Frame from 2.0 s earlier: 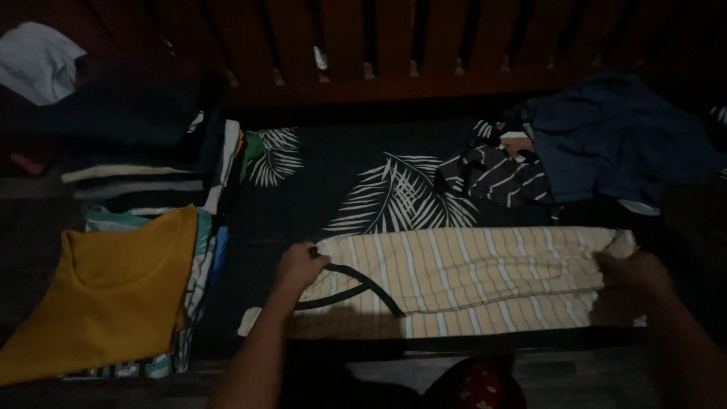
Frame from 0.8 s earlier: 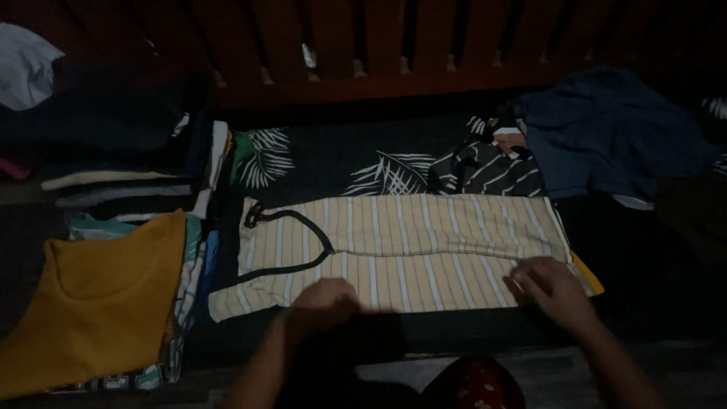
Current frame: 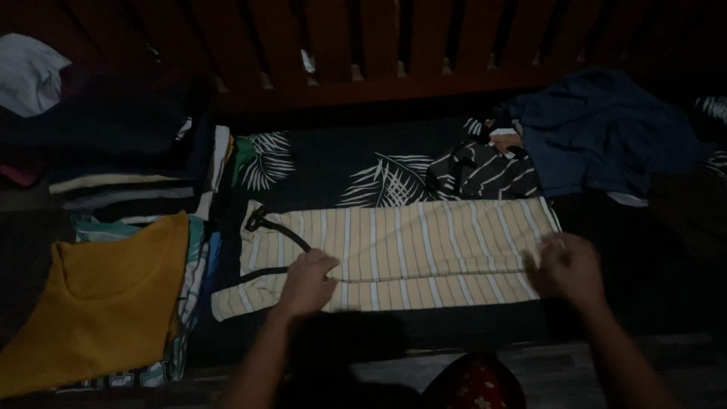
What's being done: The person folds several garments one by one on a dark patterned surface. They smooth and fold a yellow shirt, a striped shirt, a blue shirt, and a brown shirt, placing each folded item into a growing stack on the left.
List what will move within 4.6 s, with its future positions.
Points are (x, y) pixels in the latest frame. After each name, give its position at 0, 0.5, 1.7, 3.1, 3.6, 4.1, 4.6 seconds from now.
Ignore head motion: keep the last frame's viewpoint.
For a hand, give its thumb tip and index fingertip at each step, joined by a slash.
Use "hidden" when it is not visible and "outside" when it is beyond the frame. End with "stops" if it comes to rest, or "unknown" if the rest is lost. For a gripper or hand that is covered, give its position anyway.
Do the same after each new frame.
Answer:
yellow striped tank top: (398, 257) (396, 253) (343, 257) (371, 283) (366, 282) (358, 188) (378, 232)
left hand: (333, 279)/(337, 264) (366, 279)/(366, 264) (440, 309)/(415, 241) (331, 305)/(331, 293) (411, 258)/(398, 241) (340, 177)/(352, 169) (346, 264)/(343, 252)
right hand: (548, 241)/(543, 240) (539, 239)/(539, 250) (427, 245)/(425, 247) (370, 237)/(383, 217) (408, 254)/(401, 255) (397, 240)/(394, 198) (443, 288)/(418, 263)

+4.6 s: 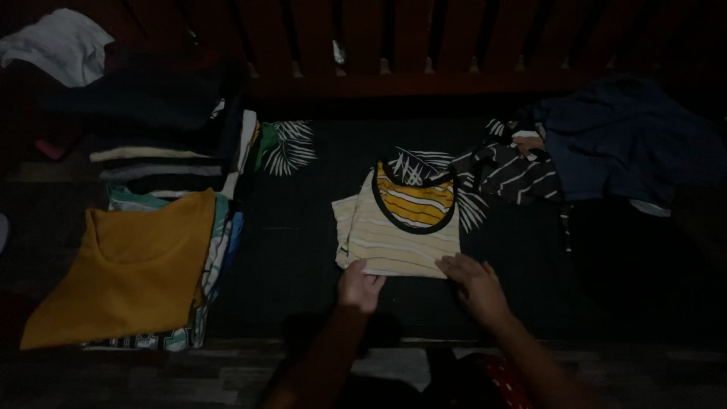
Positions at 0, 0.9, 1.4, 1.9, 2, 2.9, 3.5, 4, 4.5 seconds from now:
yellow striped tank top: (400, 227) (407, 258) (413, 262) (396, 248) (398, 254) (398, 264) (402, 255) (393, 255) (396, 257)
left hand: (366, 256)/(363, 244) (379, 261)/(370, 258) (398, 215)/(396, 209) (359, 207)/(373, 206) (362, 219)/(369, 221) (369, 231)/(350, 224) (361, 212)/(373, 211) (372, 233)/(360, 223) (376, 242)/(367, 220)
right hand: (461, 288)/(437, 261) (460, 241)/(460, 238) (453, 218)/(451, 208) (438, 194)/(427, 206) (433, 206)/(426, 219) (422, 218)/(433, 220) (431, 211)/(425, 206) (396, 265)/(397, 234) (409, 255)/(422, 221)

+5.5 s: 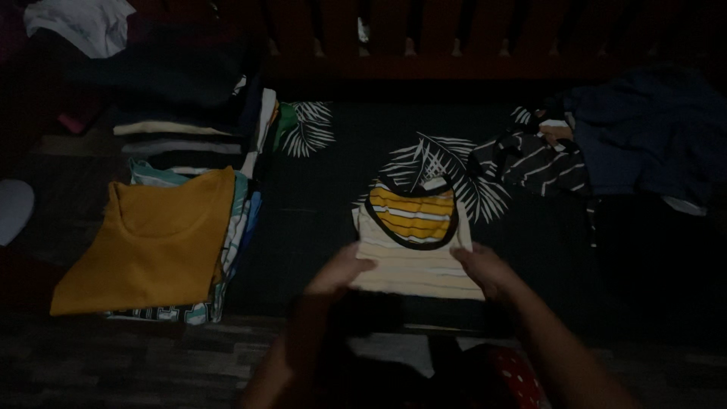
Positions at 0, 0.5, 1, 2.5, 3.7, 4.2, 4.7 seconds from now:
yellow striped tank top: (415, 244) (409, 243) (405, 243) (146, 241) (160, 241) stops
blue t-shirt: (650, 136) (650, 136) (650, 136) (650, 136) (650, 136) (650, 136) (673, 137)
left hand: (374, 260)/(378, 250) (373, 261)/(385, 252) (397, 273)/(397, 272) (109, 273)/(106, 259) (514, 253)/(506, 210) (472, 276)/(465, 235) (439, 270)/(430, 236)
right hand: (450, 249)/(449, 251) (445, 247)/(455, 234) (408, 277)/(412, 251) (413, 229)/(398, 230) (565, 247)/(588, 223) (575, 222)/(586, 202) (576, 175)/(575, 163)

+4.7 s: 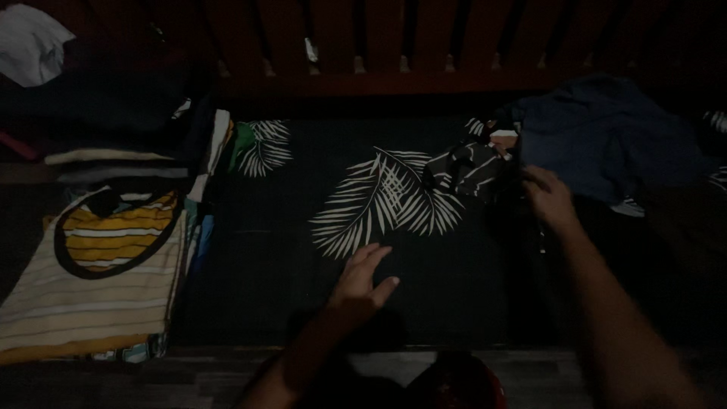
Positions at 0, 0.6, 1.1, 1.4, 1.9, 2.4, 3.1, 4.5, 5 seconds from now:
blue t-shirt: (602, 139) (543, 187) (410, 223) (413, 230) (403, 223) (375, 216) (429, 287) (393, 243) (398, 225)
left hand: (399, 280)/(390, 247) (385, 241)/(398, 239) (278, 251)/(304, 257) (314, 284)/(307, 283) (327, 283)/(319, 274) (195, 238)/(197, 242) (171, 206)/(181, 214) (239, 280)/(226, 294) (214, 244)/(227, 246)
right hand: (527, 178)/(526, 167) (412, 241)/(397, 223) (502, 228)/(512, 207) (507, 262)/(535, 238) (474, 286)/(494, 240) (535, 254)/(540, 242) (596, 200)/(605, 190) (582, 272)/(586, 284) (597, 228)/(583, 230)

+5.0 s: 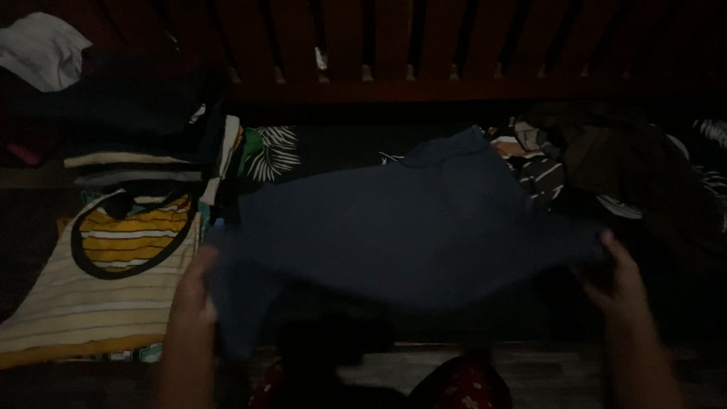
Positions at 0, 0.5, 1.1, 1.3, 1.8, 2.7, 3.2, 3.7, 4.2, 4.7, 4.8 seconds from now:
blue t-shirt: (403, 227) (389, 208) (406, 205) (399, 207) (403, 252) (401, 227) (405, 219) (404, 248) (399, 254) (421, 259) (422, 216)
left hand: (223, 244)/(234, 246) (321, 271)/(302, 255) (257, 218)/(246, 222) (205, 215)/(210, 218) (233, 308)/(234, 322) (287, 284)/(253, 265) (213, 259)/(223, 255) (219, 317)/(222, 311) (205, 340)/(206, 330) (126, 258)/(126, 254) (145, 205)/(135, 196)
right hand: (600, 233)/(585, 236) (492, 237)/(533, 218) (551, 212)/(551, 215) (602, 208)/(599, 203) (566, 229)/(581, 224) (543, 261)/(567, 251) (608, 255)/(610, 256) (606, 297)/(619, 295) (619, 288)/(637, 294) (642, 231)/(643, 231) (659, 186)/(658, 183)

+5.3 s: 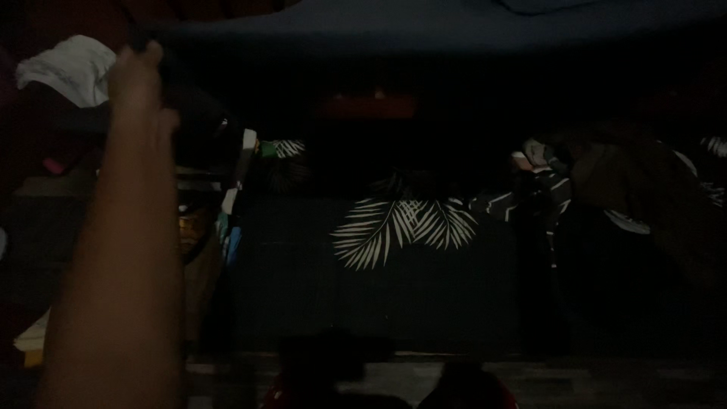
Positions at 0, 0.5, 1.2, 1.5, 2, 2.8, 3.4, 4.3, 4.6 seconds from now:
blue t-shirt: (432, 28) (418, 234) (417, 269) (417, 269) (411, 269) (400, 268) (410, 275) (415, 271) (415, 271)
left hand: (155, 43)/(153, 38) (243, 299)/(234, 291) (271, 284)/(270, 261) (444, 307)/(444, 275) (461, 284)/(450, 257) (471, 239)/(467, 205) (474, 313)/(496, 303) (384, 249)/(366, 224) (345, 220)/(318, 202)
right hand: (654, 134)/(652, 128) (642, 245)/(636, 242) (617, 296)/(623, 287) (447, 315)/(447, 288) (552, 264)/(569, 239) (542, 242)/(544, 237) (617, 317)/(598, 299) (477, 261)/(489, 238) (487, 243)/(514, 224)

